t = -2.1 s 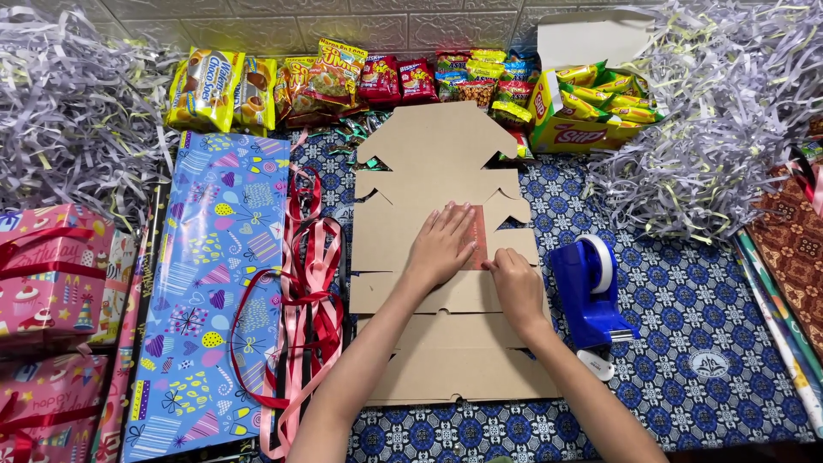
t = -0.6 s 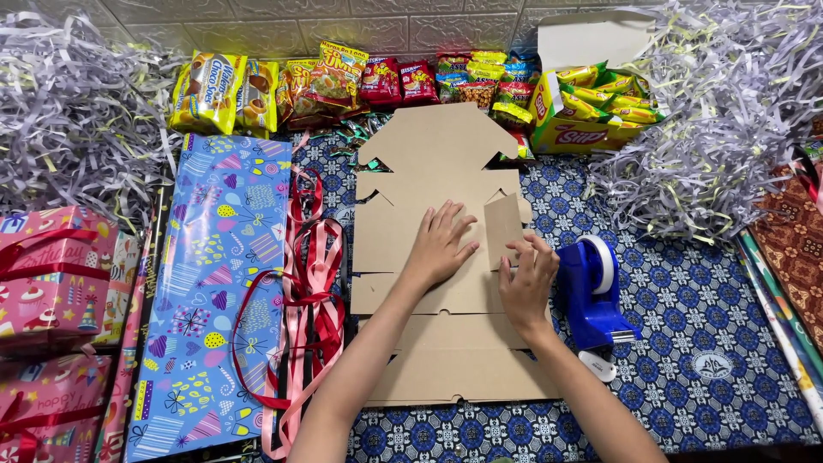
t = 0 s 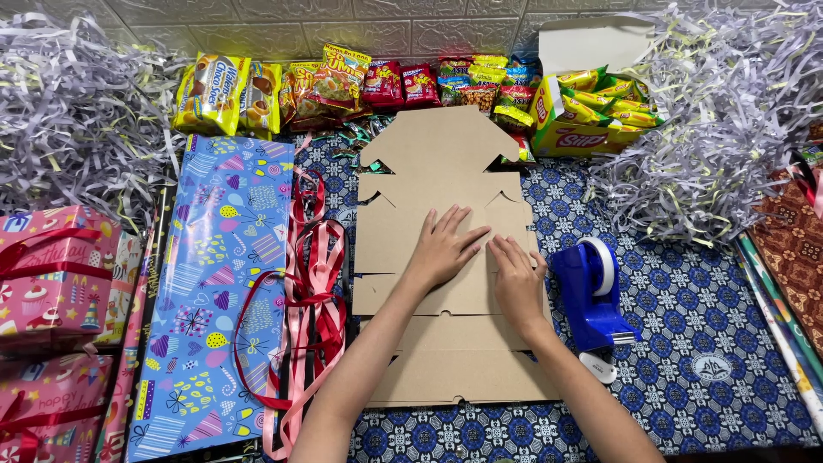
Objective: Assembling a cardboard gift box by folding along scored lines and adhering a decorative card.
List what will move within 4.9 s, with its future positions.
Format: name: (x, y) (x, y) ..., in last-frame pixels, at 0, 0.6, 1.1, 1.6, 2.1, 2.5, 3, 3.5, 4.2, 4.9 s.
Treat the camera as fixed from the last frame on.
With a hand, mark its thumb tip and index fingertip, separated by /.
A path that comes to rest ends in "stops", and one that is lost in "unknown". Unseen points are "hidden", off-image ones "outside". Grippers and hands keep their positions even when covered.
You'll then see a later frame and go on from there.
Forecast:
left hand: (481, 247)/(488, 230) (479, 247)/(480, 223) (441, 235)/(445, 191) (402, 215)/(406, 203) (351, 216)/(345, 219) (360, 224)/(350, 215) (365, 219)/(381, 204) (383, 234)/(387, 207) (405, 243)/(406, 217) (411, 245)/(406, 227)
right hand: (504, 262)/(487, 244) (492, 261)/(485, 244) (453, 228)/(451, 219) (430, 220)/(441, 220) (419, 223)/(423, 216) (409, 229)/(411, 212) (397, 243)/(397, 217) (398, 245)/(400, 219) (431, 218)/(423, 208) (420, 231)/(429, 209)

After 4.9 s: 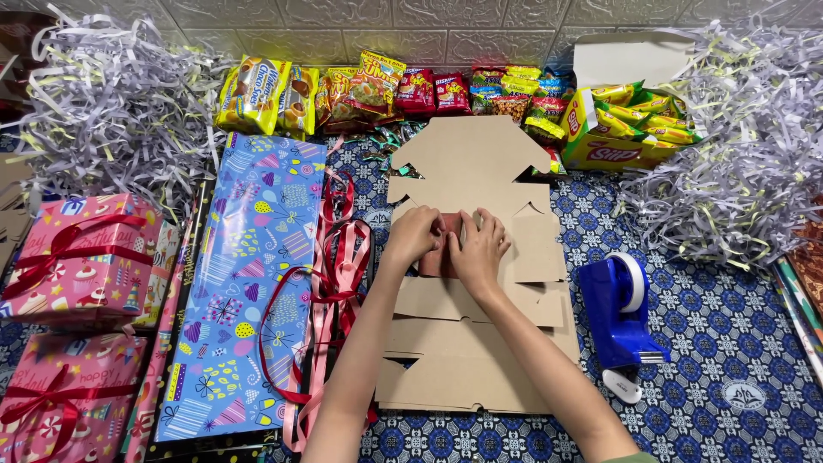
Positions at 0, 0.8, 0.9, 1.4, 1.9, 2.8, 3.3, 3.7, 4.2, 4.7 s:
left hand: (441, 250)/(436, 232) (438, 251)/(437, 230) (440, 251)/(441, 227) (433, 303)/(428, 265) (448, 308)/(428, 266) stops
right hand: (450, 236)/(461, 216) (451, 238)/(448, 229) (452, 238)/(447, 229) (451, 238)/(445, 228) (450, 237)/(445, 226) (422, 253)/(436, 246) (422, 245)/(439, 244) (421, 237)/(438, 245) (421, 233)/(437, 242) (421, 226)/(435, 238)

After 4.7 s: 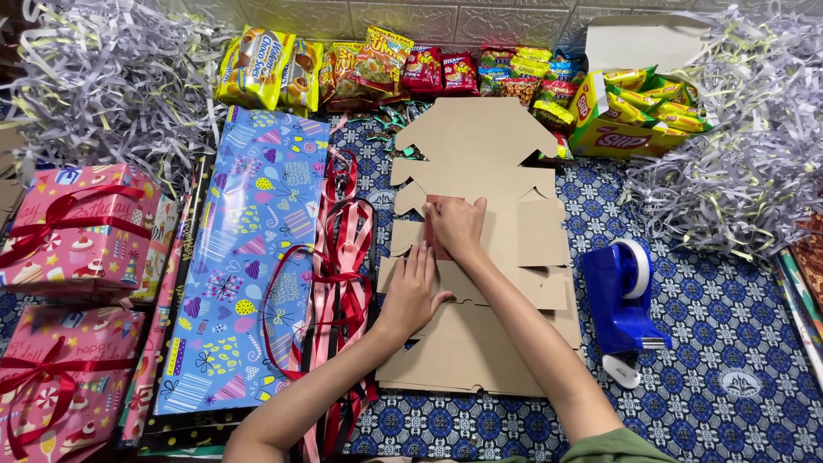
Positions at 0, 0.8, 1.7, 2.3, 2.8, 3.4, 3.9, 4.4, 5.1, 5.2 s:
left hand: (453, 292)/(430, 251) (452, 290)/(430, 249) (452, 286)/(429, 247) (449, 287)/(429, 250) (449, 287)/(429, 249) (446, 283)/(420, 263) stops
right hand: (427, 206)/(440, 219) (429, 191)/(437, 203) (422, 199)/(438, 202) (427, 219)/(438, 219) (422, 236)/(435, 238) (425, 238)/(437, 237) (425, 245)/(439, 246) (425, 247)/(439, 251) (439, 260)/(451, 258) (456, 219)/(466, 230)

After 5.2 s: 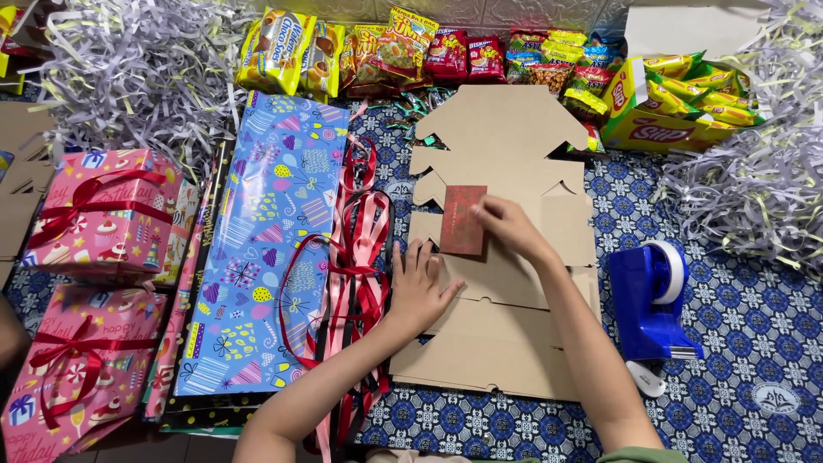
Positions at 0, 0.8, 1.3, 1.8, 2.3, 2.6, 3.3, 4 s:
left hand: (463, 282)/(437, 262) (460, 278)/(439, 264) (462, 279)/(441, 265) (460, 281)/(459, 247) (463, 280)/(463, 247) (483, 236)/(481, 220) (487, 224)/(491, 201) (484, 228)/(484, 205)
right hand: (474, 214)/(484, 226) (452, 216)/(443, 209) (453, 230)/(435, 219) (520, 195)/(525, 179) (536, 196)/(540, 184) (535, 197)/(538, 184) (508, 192)/(497, 186) (500, 121)/(497, 111)

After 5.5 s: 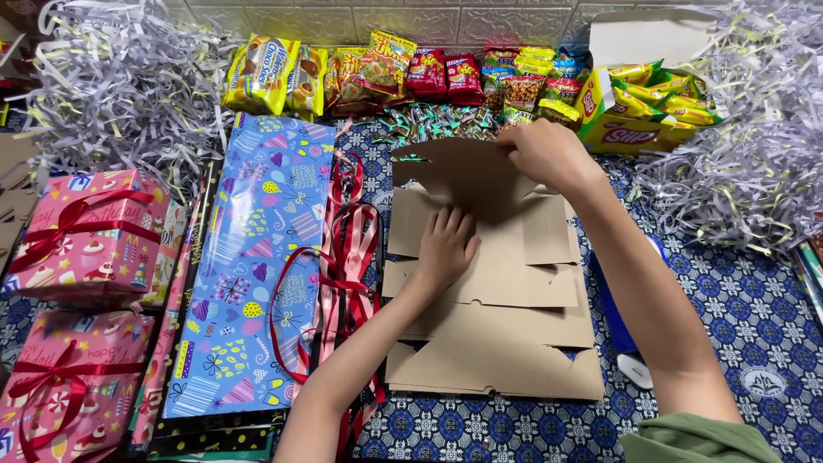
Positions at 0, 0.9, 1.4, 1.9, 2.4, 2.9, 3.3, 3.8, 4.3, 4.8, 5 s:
brown die-cut cardboard box blank with red printed side: (480, 221) (476, 245) (485, 246) stops
left hand: (480, 237)/(468, 218) (456, 237)/(449, 234) (452, 236)/(450, 228) (451, 230)/(455, 220) (391, 231)/(399, 238) (465, 222)/(466, 194) (483, 232)/(470, 197) (486, 232)/(470, 200) (478, 224)/(465, 196) (466, 221)/(462, 200) (462, 223)/(459, 199)
right hand: (517, 155)/(501, 154) (470, 219)/(482, 203) (450, 215)/(472, 203) (456, 224)/(468, 195) (455, 226)/(467, 195) (467, 229)/(477, 195) (467, 235)/(476, 197) (479, 221)/(478, 201) (480, 222)/(484, 200) (480, 215)/(498, 199) (483, 217)/(502, 201)

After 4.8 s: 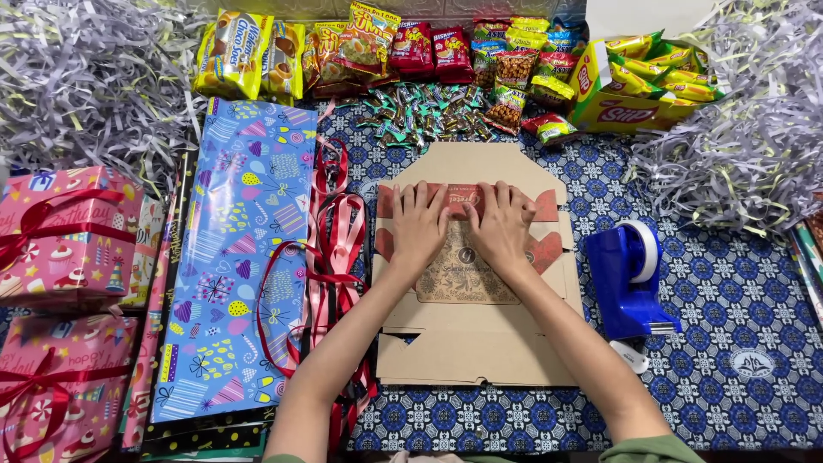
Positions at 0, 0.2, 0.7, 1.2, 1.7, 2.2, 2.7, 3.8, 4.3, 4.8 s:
left hand: (448, 209)/(444, 187) (444, 211)/(441, 186) (438, 216)/(434, 186) (438, 216)/(429, 186) (438, 215)/(429, 186) (439, 216)/(441, 188) (455, 208)/(455, 186) (464, 210)/(464, 186) stops
right hand: (463, 202)/(481, 184) (466, 204)/(486, 186) (474, 205)/(493, 187) (474, 209)/(498, 187) (480, 206)/(499, 187) (482, 206)/(494, 187) (482, 204)/(486, 186) (481, 205)/(475, 189) (484, 207)/(485, 187) (465, 302)/(476, 232)

